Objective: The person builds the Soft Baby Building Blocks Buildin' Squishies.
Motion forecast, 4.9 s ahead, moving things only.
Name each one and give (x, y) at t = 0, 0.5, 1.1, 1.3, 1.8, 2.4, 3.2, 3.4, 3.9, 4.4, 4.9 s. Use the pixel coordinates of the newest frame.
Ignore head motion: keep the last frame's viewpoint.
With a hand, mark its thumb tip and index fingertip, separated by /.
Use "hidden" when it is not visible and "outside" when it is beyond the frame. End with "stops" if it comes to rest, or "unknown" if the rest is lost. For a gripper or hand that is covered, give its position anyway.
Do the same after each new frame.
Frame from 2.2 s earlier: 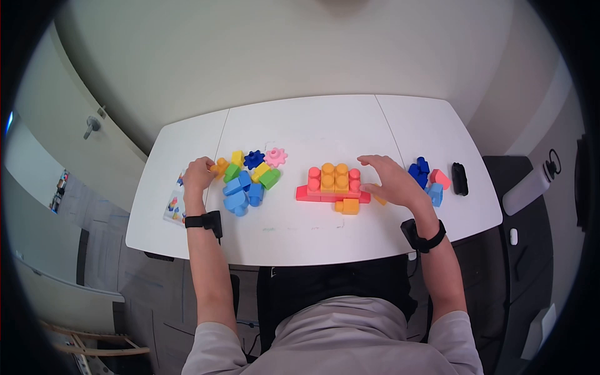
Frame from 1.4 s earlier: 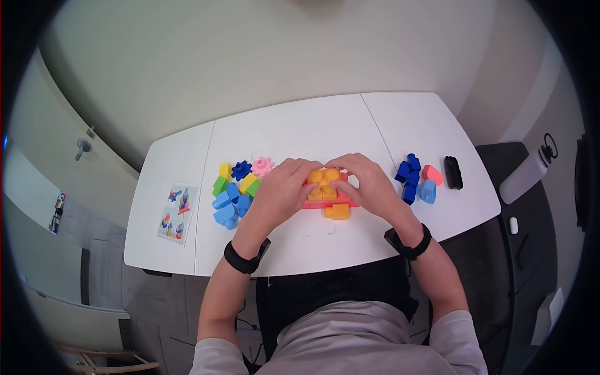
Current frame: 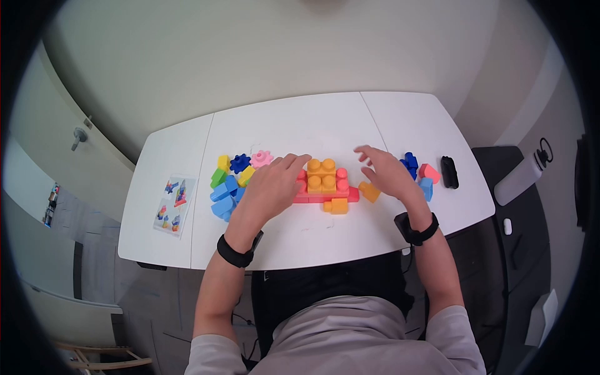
orange single-stud block: (369, 191) (370, 176) (343, 169) stops
orange single-stud block: (337, 206) (344, 210) (346, 217) (343, 218) (291, 163) (297, 167) stops
left hand: (297, 178)/(307, 158) (330, 216)/(340, 200) (334, 215)/(344, 204) (328, 223)/(340, 208) (291, 170)/(291, 151) (295, 169)/(298, 155) (286, 165)/(286, 147) (282, 165)/(282, 148) (294, 176)/(296, 160) (320, 204)/(329, 187) (229, 159)/(229, 146)
right hand: (364, 170)/(357, 151) (371, 176)/(368, 159) (348, 175)/(343, 156) (347, 175)/(342, 156) (346, 175)/(339, 157) (346, 175)/(339, 156) (375, 170)/(370, 147) (401, 163)/(401, 142) (400, 173)/(400, 154) stops

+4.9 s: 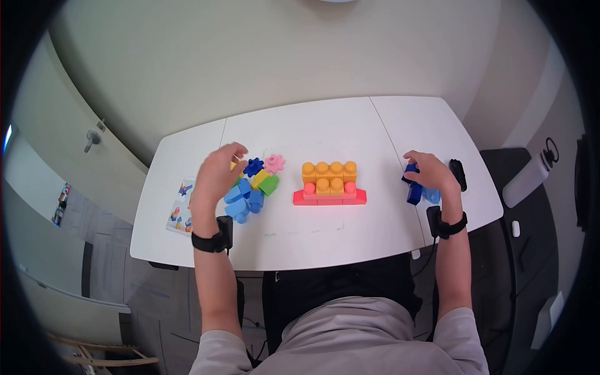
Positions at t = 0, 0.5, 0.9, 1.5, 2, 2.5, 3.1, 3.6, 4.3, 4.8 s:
yellow block: (260, 177) (264, 176) (266, 174) (322, 165) (354, 157) (354, 162) stops
yellow block: (234, 167) (234, 167) (234, 167) (234, 167) (235, 166) (235, 166) (294, 150) (310, 164) stops
green block: (231, 180) (231, 180) (231, 180) (231, 180) (231, 180) (231, 180) (231, 180) (231, 180) (229, 180) (266, 145)
left hand: (243, 163)/(243, 150) (264, 180)/(256, 170) (266, 179)/(261, 164) (325, 176)/(321, 146) (289, 147)/(280, 128) (240, 165)/(227, 157) (297, 157)/(295, 139) (310, 174)/(313, 153) (234, 177)/(227, 161) (263, 155)/(269, 127)
right hand: (408, 173)/(407, 155) (395, 176)/(393, 155) (390, 174)/(388, 153) (339, 175)/(338, 149) (355, 156)/(358, 139) (353, 165)/(353, 151) (352, 176)/(352, 156) (352, 175)/(351, 154) (385, 179)/(383, 130) (362, 190)/(357, 155)

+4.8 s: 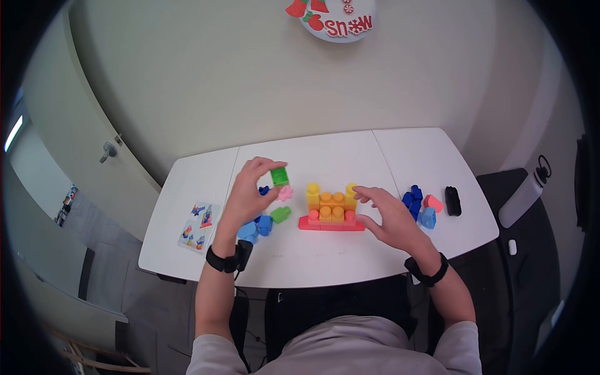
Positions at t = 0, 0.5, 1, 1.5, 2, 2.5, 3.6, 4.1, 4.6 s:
green block: (279, 175) (343, 200) (361, 178) (355, 185) stops
green block: (280, 214) (280, 214) (280, 214) (282, 213) (310, 179) (309, 186) stops
dark blue block: (408, 200) (408, 200) (408, 200) (408, 200) (408, 200) (408, 200) (382, 206) (379, 202) (381, 177)
dark blue block: (415, 204) (415, 204) (415, 204) (415, 204) (415, 204) (415, 204) hidden hidden (386, 187)
left hand: (275, 183)/(282, 160) (328, 206)/(335, 194) (286, 205)/(287, 191) (276, 218)/(278, 204) (306, 186)/(305, 164) (308, 196)/(305, 172) (307, 184)/(305, 174) (318, 190)/(316, 182) (362, 216)/(352, 195)
right hand: (360, 216)/(356, 186) (349, 196)/(349, 180) (361, 182)/(364, 162) (353, 194)/(353, 169) (352, 196)/(356, 172) (354, 193)/(358, 171) (386, 203)/(394, 189) (381, 209)/(381, 193) (386, 194)/(386, 166)

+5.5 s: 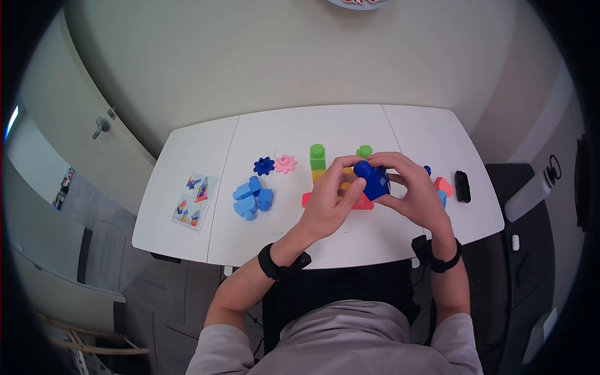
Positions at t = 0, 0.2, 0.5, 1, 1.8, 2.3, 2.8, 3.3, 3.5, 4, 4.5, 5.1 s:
dark blue block: (369, 178) (365, 175) (336, 151) (339, 167) (337, 166) (337, 167) (333, 172) stops
dark blue block: (381, 183) (388, 172) (406, 156) (380, 173) (351, 161) (346, 168) stops
dark blue block: (427, 171) (427, 171) (427, 171) (427, 171) (427, 171) (427, 171) (423, 175) (418, 178) (411, 149) (342, 147) (334, 156) (334, 156)
left hand: (362, 176)/(360, 158) (361, 181)/(356, 160) (326, 157)/(323, 134) (329, 170)/(336, 154) (323, 168)/(328, 137) (329, 170)/(334, 155) (329, 165)/(333, 144) (317, 156)/(317, 138) (314, 156)/(315, 140) (308, 154)/(312, 138) (308, 156)/(310, 141) (310, 158)/(314, 142)
right hand: (373, 196)/(371, 159) (385, 186)/(380, 153) (396, 168)/(401, 138) (372, 186)/(378, 162) (348, 167)/(349, 150) (346, 172)/(347, 158) (399, 145)/(404, 138) (421, 166)/(422, 159) (411, 148)/(415, 133) (343, 155)/(344, 134) (342, 157)/(339, 137) (405, 204)/(409, 189)

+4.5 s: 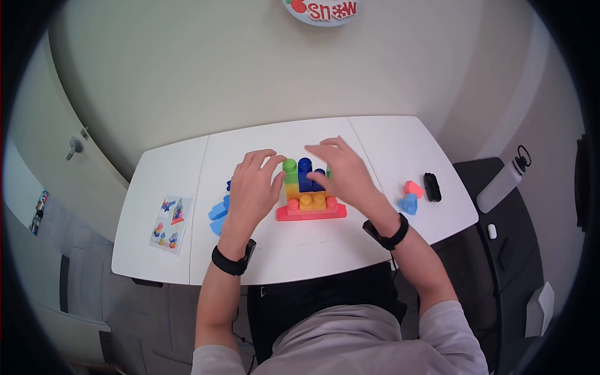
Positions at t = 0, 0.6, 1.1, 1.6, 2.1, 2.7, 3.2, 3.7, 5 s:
dark blue block: hidden (381, 211) (333, 158) (319, 170) (323, 176) stops
medium blue block: hidden hidden hidden hidden hidden hidden hidden (243, 198) (325, 159)
left hand: (280, 172)/(282, 158) (283, 174)/(286, 159) (293, 184)/(299, 158) (297, 188)/(303, 160) (299, 186)/(305, 160) (265, 172)/(261, 150) (245, 215)/(227, 196) (246, 205)/(236, 189) (251, 213)/(246, 189)
right hand: (314, 171)/(309, 152) (377, 210)/(380, 195) (338, 163)/(341, 142) (326, 173)/(320, 156) (338, 173)/(334, 158) (354, 160)/(354, 145) (348, 169)/(347, 160) (347, 171)/(346, 165) (325, 163)/(328, 144)

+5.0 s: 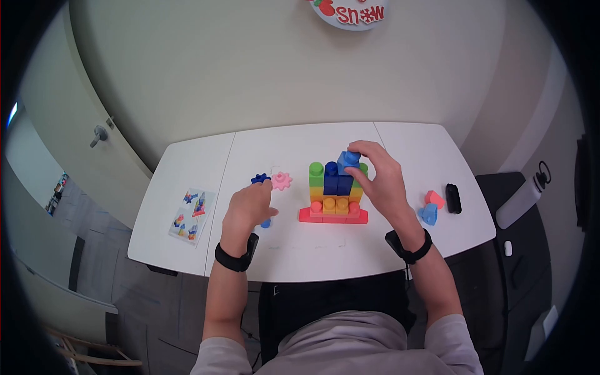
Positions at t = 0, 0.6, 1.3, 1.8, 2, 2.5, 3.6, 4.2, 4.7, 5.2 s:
medium blue block: (266, 222) (278, 199) (293, 171) (313, 156) (328, 154) (339, 163) (332, 169) stops
light blue wide rounded block: (242, 222) (242, 222) (242, 222) (242, 222) (242, 222) hidden (274, 206) (344, 151) (338, 152) (338, 152)
light blue small block: (239, 207) (239, 207) (239, 207) (239, 207) (239, 207) hidden hidden hidden (241, 208) (270, 181)
left hand: (272, 211)/(269, 186) (265, 220)/(263, 202) (283, 184)/(282, 149) (296, 163)/(300, 140) (311, 157)/(318, 133) (325, 164)/(332, 144) (272, 214)/(273, 194) (317, 152)/(319, 140) (244, 205)/(239, 191) (268, 189)/(265, 168)
right hand: (349, 166)/(353, 147) (351, 171)/(355, 145) (364, 170)/(370, 148) (357, 171)/(361, 148) (354, 174)/(355, 150) (353, 176)/(355, 149) (369, 179)/(372, 155) (347, 166)/(349, 135) (343, 157)/(342, 134) (357, 171)/(361, 140)

